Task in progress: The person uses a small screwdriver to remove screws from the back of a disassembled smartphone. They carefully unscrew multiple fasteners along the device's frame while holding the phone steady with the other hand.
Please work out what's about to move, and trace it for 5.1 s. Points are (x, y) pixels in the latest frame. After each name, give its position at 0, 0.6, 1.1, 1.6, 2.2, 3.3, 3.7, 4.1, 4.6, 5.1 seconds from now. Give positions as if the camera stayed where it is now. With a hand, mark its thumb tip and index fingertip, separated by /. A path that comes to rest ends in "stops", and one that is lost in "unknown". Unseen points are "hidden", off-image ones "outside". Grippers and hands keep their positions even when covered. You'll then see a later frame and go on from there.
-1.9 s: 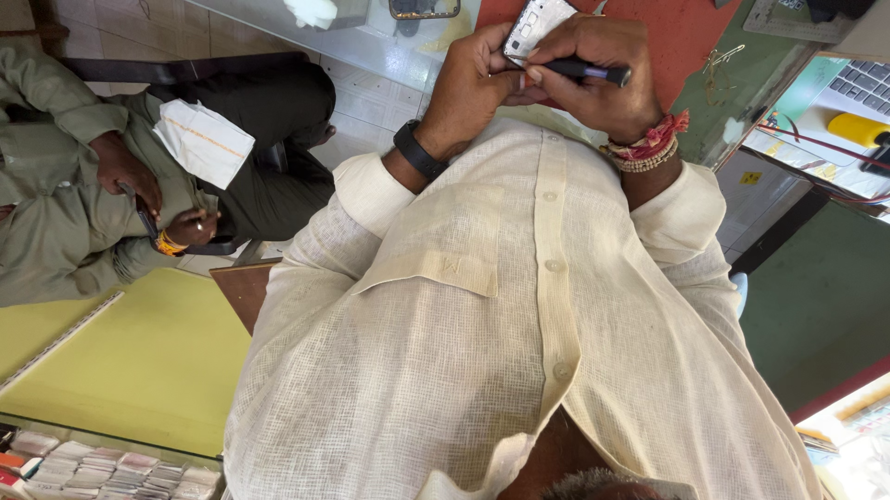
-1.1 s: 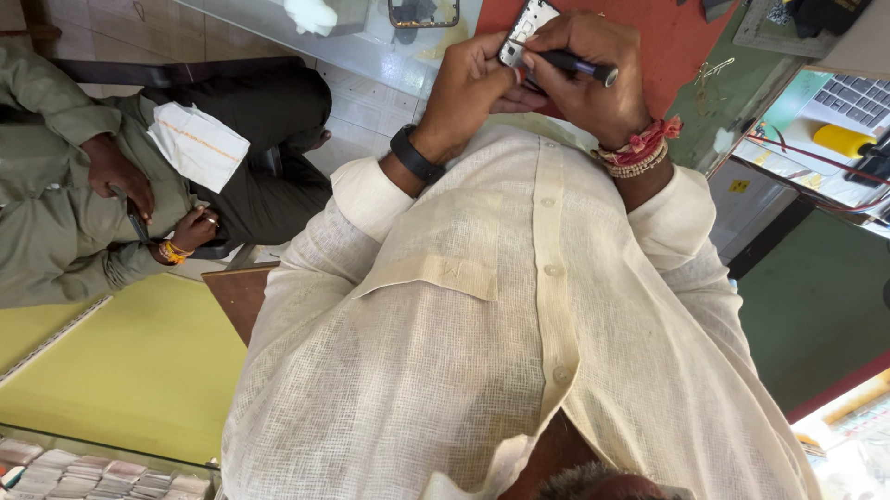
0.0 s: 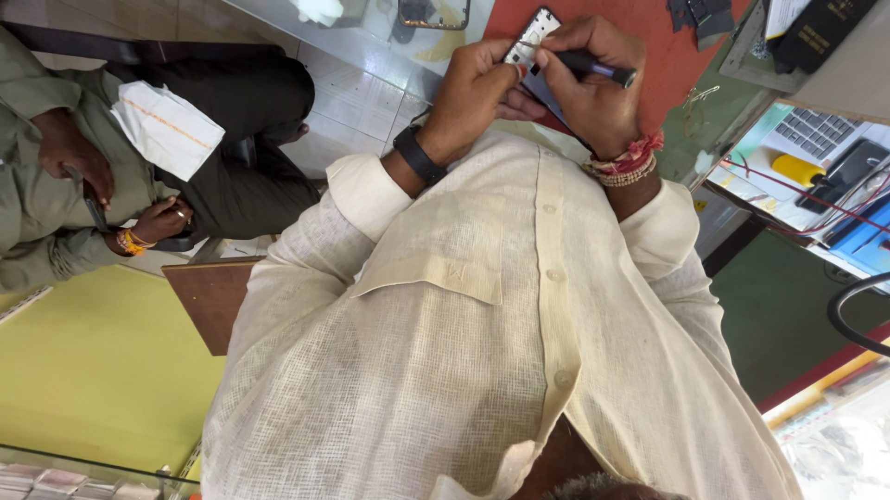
small black and purple screwdriver: (583, 65) (574, 73) (574, 76) (570, 68) (573, 80) (580, 64) (597, 50) (617, 47) (592, 49) (587, 51)
right hand: (537, 47)/(547, 42) (529, 59)/(538, 55) (522, 64)/(535, 56) (515, 62)/(526, 55) (522, 64)/(539, 60) (530, 48)/(542, 45) (557, 17)/(568, 17) (564, 24)/(577, 15) (540, 40)/(547, 36) (538, 43)/(545, 37)

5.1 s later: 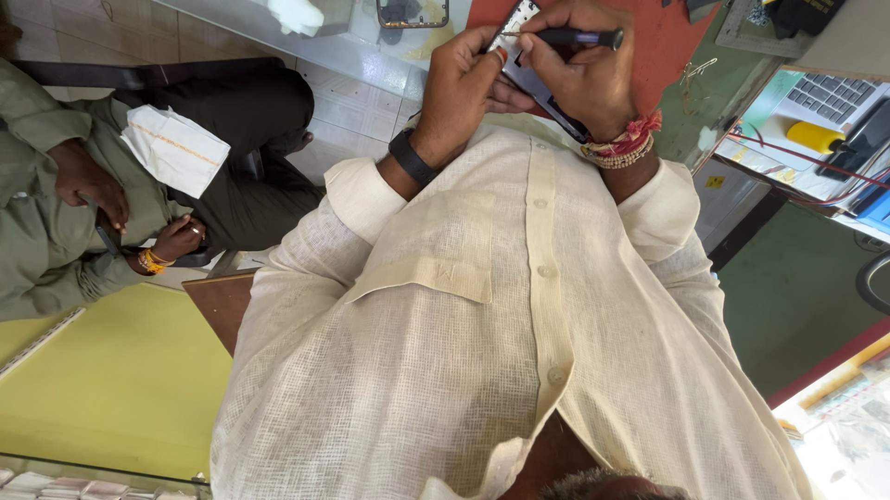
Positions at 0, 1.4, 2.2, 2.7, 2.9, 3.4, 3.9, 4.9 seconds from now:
small black and purple screwdriver: (570, 37) (567, 47) (581, 22) (580, 23) (583, 20) (584, 24) (582, 20) (586, 16)
right hand: (520, 34)/(526, 26) (516, 41)/(525, 33) (537, 9)/(541, 2) (531, 8)/(537, 1) (538, 4)/(542, 0) (538, 16)/(541, 9) (536, 10)/(541, 3) (541, 0)/outside

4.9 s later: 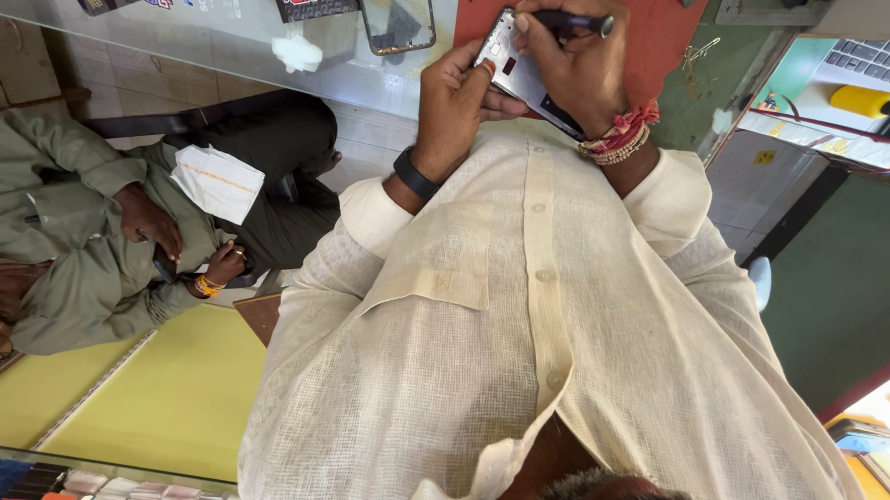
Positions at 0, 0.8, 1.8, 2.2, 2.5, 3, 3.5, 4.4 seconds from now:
disassembled smartphone with silver frame: (528, 76) (528, 76) (534, 77) (533, 73) (540, 83) (528, 58) stops
small black and purple screwdriver: (565, 21) (562, 28) hidden hidden hidden (543, 48) stops
left hand: (486, 63)/(502, 38) (487, 61)/(504, 42) (493, 61)/(511, 48) (492, 56)/(511, 43) (500, 59)/(501, 76) (486, 56)/(506, 55) (485, 57)/(501, 50) (487, 61)/(502, 46)
right hand: (518, 12)/(520, 3) (516, 27)/(521, 19) outside/(517, 3) outside/(530, 8) outside (498, 41)/(505, 30) stops

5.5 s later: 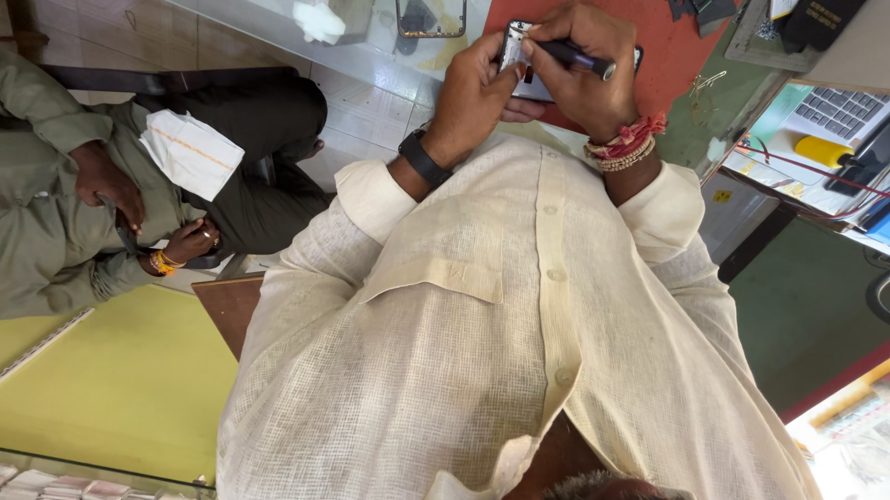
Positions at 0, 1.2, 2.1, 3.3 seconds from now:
small black and purple screwdriver: (569, 54) (563, 57) (564, 54) (555, 65)

